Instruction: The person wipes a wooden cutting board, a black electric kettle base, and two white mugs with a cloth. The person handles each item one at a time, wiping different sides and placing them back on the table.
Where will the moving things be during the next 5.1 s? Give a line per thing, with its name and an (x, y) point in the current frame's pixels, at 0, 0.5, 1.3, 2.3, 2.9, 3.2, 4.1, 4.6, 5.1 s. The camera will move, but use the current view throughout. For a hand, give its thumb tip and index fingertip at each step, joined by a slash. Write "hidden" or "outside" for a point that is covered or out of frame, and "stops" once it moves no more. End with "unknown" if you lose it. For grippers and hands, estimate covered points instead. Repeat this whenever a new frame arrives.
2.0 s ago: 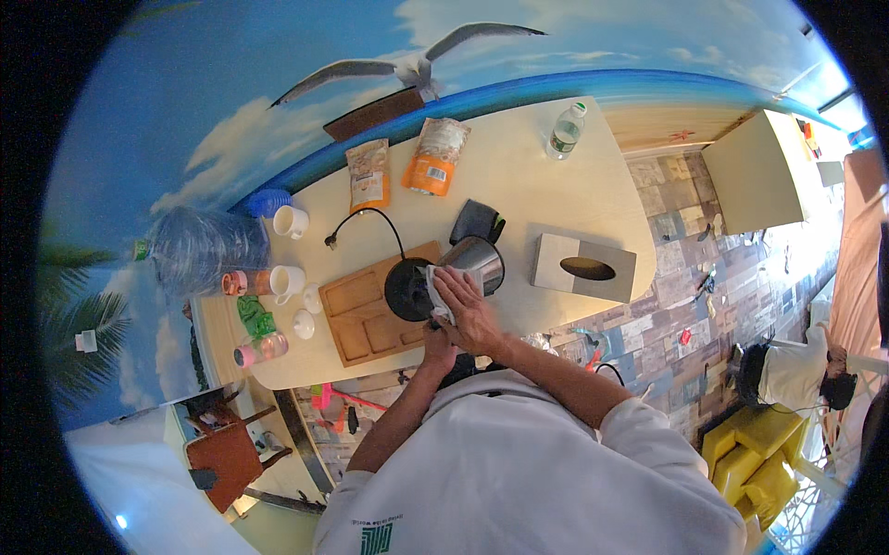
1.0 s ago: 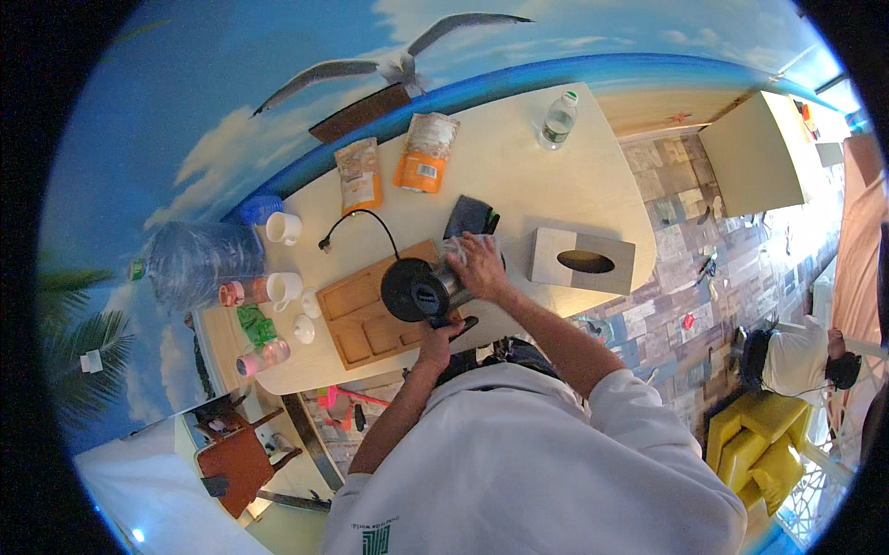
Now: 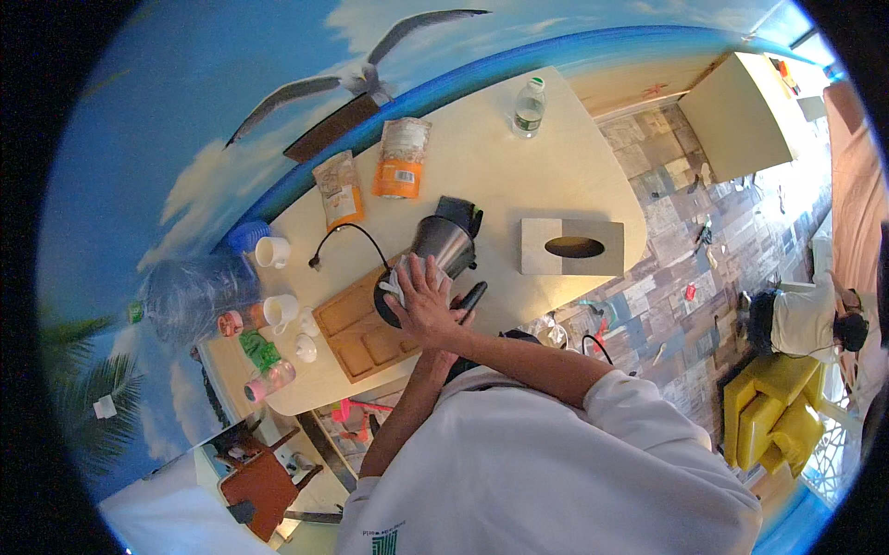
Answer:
steel electric kettle with black handle: (436, 254) (427, 256) (432, 248) (457, 256) (457, 265) (456, 260) (482, 272) (470, 283) (483, 311)
light gray cloth: (404, 282) (438, 232) (420, 254) (410, 281) (454, 230) (457, 236) (476, 264) (489, 247) (496, 280)
left hand: (442, 299)/(445, 289) (463, 301)/(460, 290) (444, 300)/(444, 284) (450, 307)/(442, 302) (452, 304)/(444, 299) (447, 301)/(439, 299) (453, 311)/(449, 290) (427, 293)/(420, 272) (460, 275)/(446, 279)
right hand: (386, 299)/(400, 265) (420, 243)/(442, 221) (403, 273)/(408, 247) (403, 293)/(408, 256) (458, 234)/(448, 223) (461, 242)/(453, 230) (465, 280)/(458, 261) (479, 250)/(484, 234) (490, 279)/(492, 282)

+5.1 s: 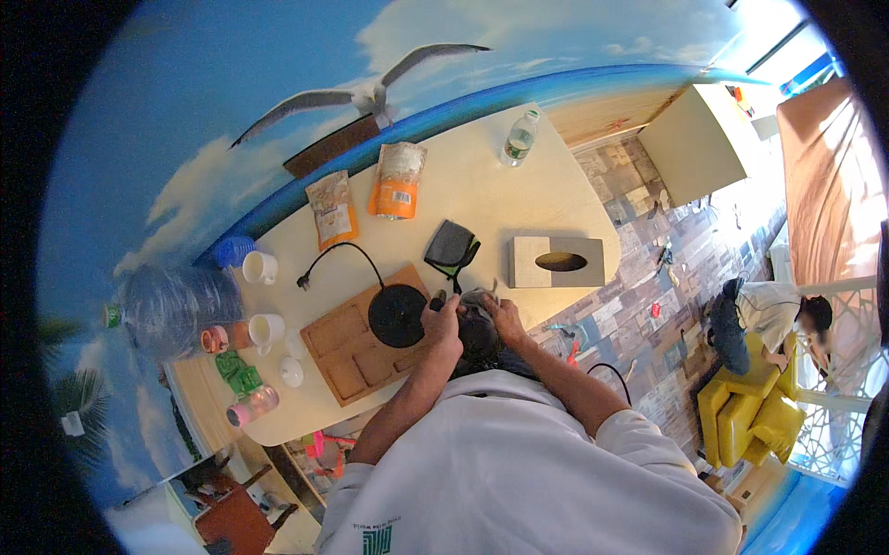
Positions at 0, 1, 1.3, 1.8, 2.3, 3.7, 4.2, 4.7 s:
steel electric kettle with black handle: (475, 327) (452, 288) (452, 286) (464, 279) (471, 283) (463, 287) (462, 274) (457, 271)
light gray cloth: (485, 298) (459, 263) (443, 253) (467, 276) (465, 243) (452, 259) (455, 270) (464, 297)
left hand: (454, 292)/(437, 299) (430, 304)/(432, 310) (429, 301)/(426, 305) (446, 284)/(440, 281) (453, 279)/(446, 275) (441, 274)/(431, 277) (422, 269)/(421, 275) (406, 284)/(409, 285)
right hand: (481, 297)/(480, 301) (453, 292)/(455, 262) (445, 279)/(440, 250) (470, 292)/(455, 267) (469, 255)/(464, 235) (457, 264)/(447, 246) (452, 283)/(443, 259) (476, 316)/(454, 287)

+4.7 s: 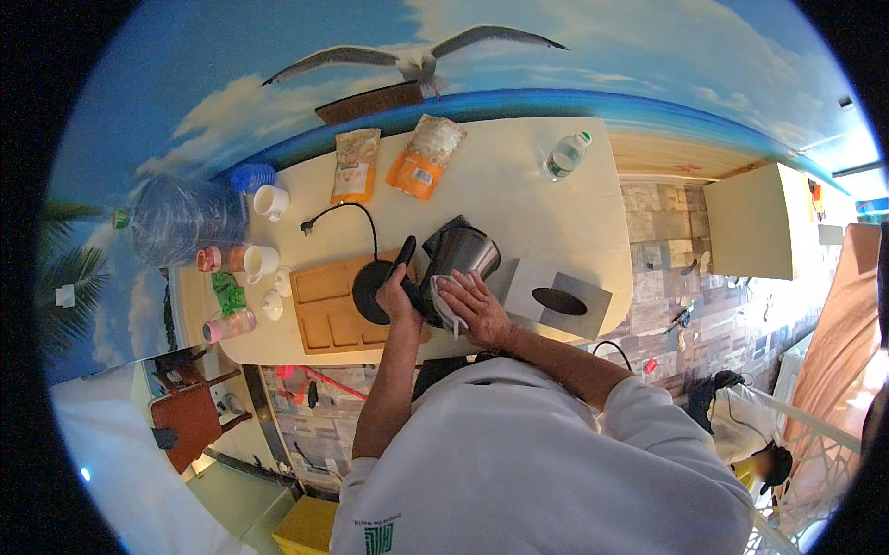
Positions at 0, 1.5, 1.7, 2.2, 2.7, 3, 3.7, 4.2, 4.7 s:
steel electric kettle with black handle: (456, 269) (440, 295) (441, 299) (437, 308) (428, 324) (434, 330) (433, 312) (424, 311) (427, 329)
light gray cloth: (447, 301) (452, 256) (456, 264) (434, 299) (458, 317) (418, 293) (441, 258) (450, 319) (424, 291)
left hand: (401, 264)/(405, 266) (414, 301)/(432, 301) (413, 302)/(427, 297) (405, 303)/(419, 293) (398, 326)/(416, 316) (405, 320)/(417, 307) (403, 308)/(410, 296) (399, 311)/(413, 300) (397, 329)/(411, 317)
right hand: (453, 322)/(440, 289) (451, 262)/(454, 255) (453, 270)/(459, 256) (453, 320)/(426, 284) (455, 341)/(443, 304) (424, 320)/(406, 282) (436, 289)/(431, 248) (458, 336)/(427, 302) (429, 309)/(410, 278)

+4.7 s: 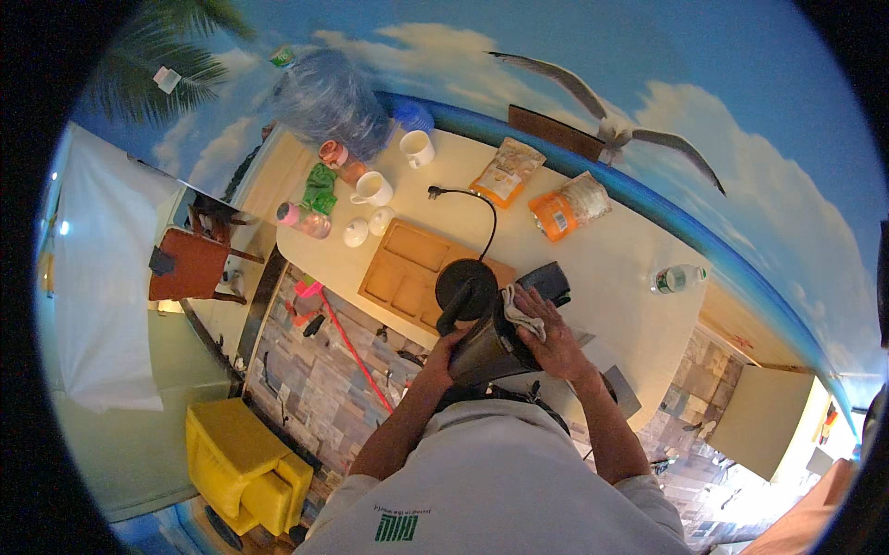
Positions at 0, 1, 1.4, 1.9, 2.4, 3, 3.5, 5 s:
steel electric kettle with black handle: (490, 344) (466, 291) (470, 287) (461, 281) stops
light gray cloth: (522, 314) (483, 355) (507, 350) (514, 348) (476, 363) (414, 293) (405, 267) (337, 235)
white mug: (372, 189) (372, 189) (372, 189) (372, 189) (386, 194) (349, 194) (340, 256) (345, 210)
left hand: (462, 328)/(478, 326) (463, 262)/(440, 258) (474, 260)/(451, 257) (422, 238)/(422, 236) (377, 210)/(370, 200) (347, 197)/(354, 188) (321, 247)/(342, 239) (316, 212)/(354, 202)
right hand: (518, 330)/(517, 297) (480, 338)/(491, 345) (498, 354)/(509, 335) (505, 350)/(510, 336) (468, 362)/(473, 360) (415, 299)/(425, 280) (397, 269)/(406, 255) (331, 264)/(333, 231)

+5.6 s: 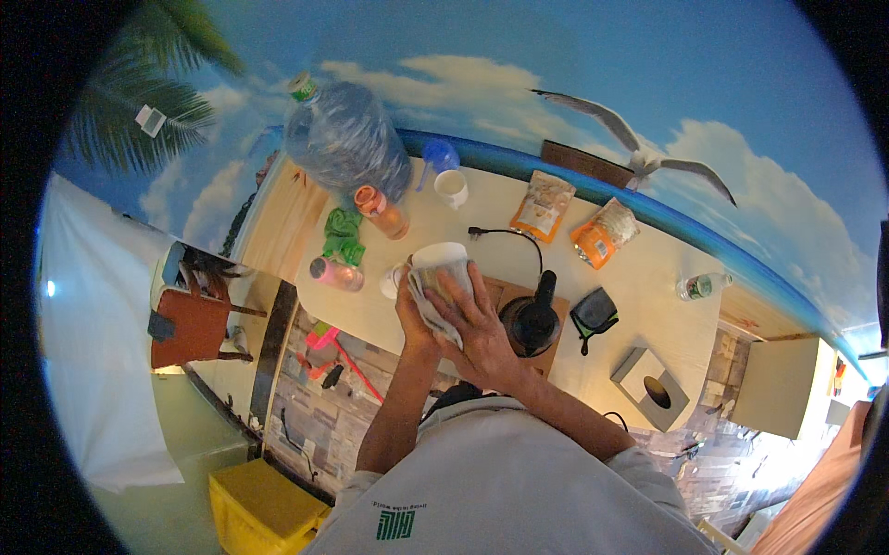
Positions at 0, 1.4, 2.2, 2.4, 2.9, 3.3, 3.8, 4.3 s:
light gray cloth: (439, 298) (445, 289) (520, 277) (496, 277) (464, 253) (459, 301) (491, 262) (435, 283)
white mug: (439, 269) (453, 271) (470, 283) (458, 284) (459, 294) (444, 273) (453, 294) (424, 269)
left hand: (402, 271)/(422, 254) (417, 281)/(448, 264) (424, 264)/(440, 250) (423, 268)/(442, 251) (434, 269)/(447, 260) (410, 264)/(443, 257) (418, 266)/(446, 260) (396, 258)/(422, 248)
right hand: (441, 325)/(435, 287) (452, 334)/(436, 291) (496, 298)/(509, 257) (475, 303)/(488, 254) (461, 285)/(454, 245) (452, 326)/(457, 276) (474, 277)/(485, 239) (431, 325)/(424, 276)

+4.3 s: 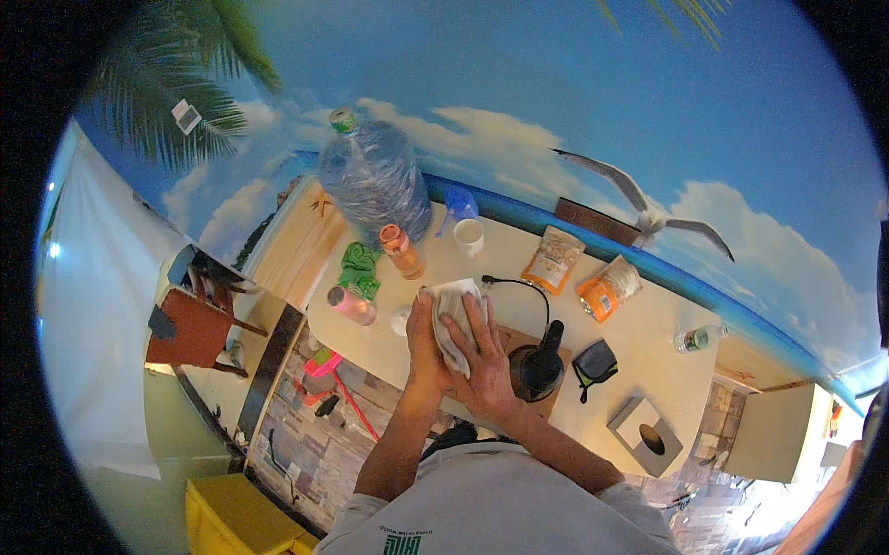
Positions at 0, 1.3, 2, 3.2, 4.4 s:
light gray cloth: (456, 322) (447, 283) (431, 296) (455, 331) (465, 314)
white mug: (447, 308) (431, 309) (418, 294) (450, 287) (430, 290)
left hand: (421, 295)/(443, 289) (400, 290)/(433, 280) (407, 277)/(429, 270) (420, 267)/(456, 275) (408, 278)/(432, 277)
right hand: (447, 360)/(447, 314) (448, 308)/(453, 268) (423, 334)/(429, 282) (445, 363)/(436, 332) (453, 336)/(465, 304)

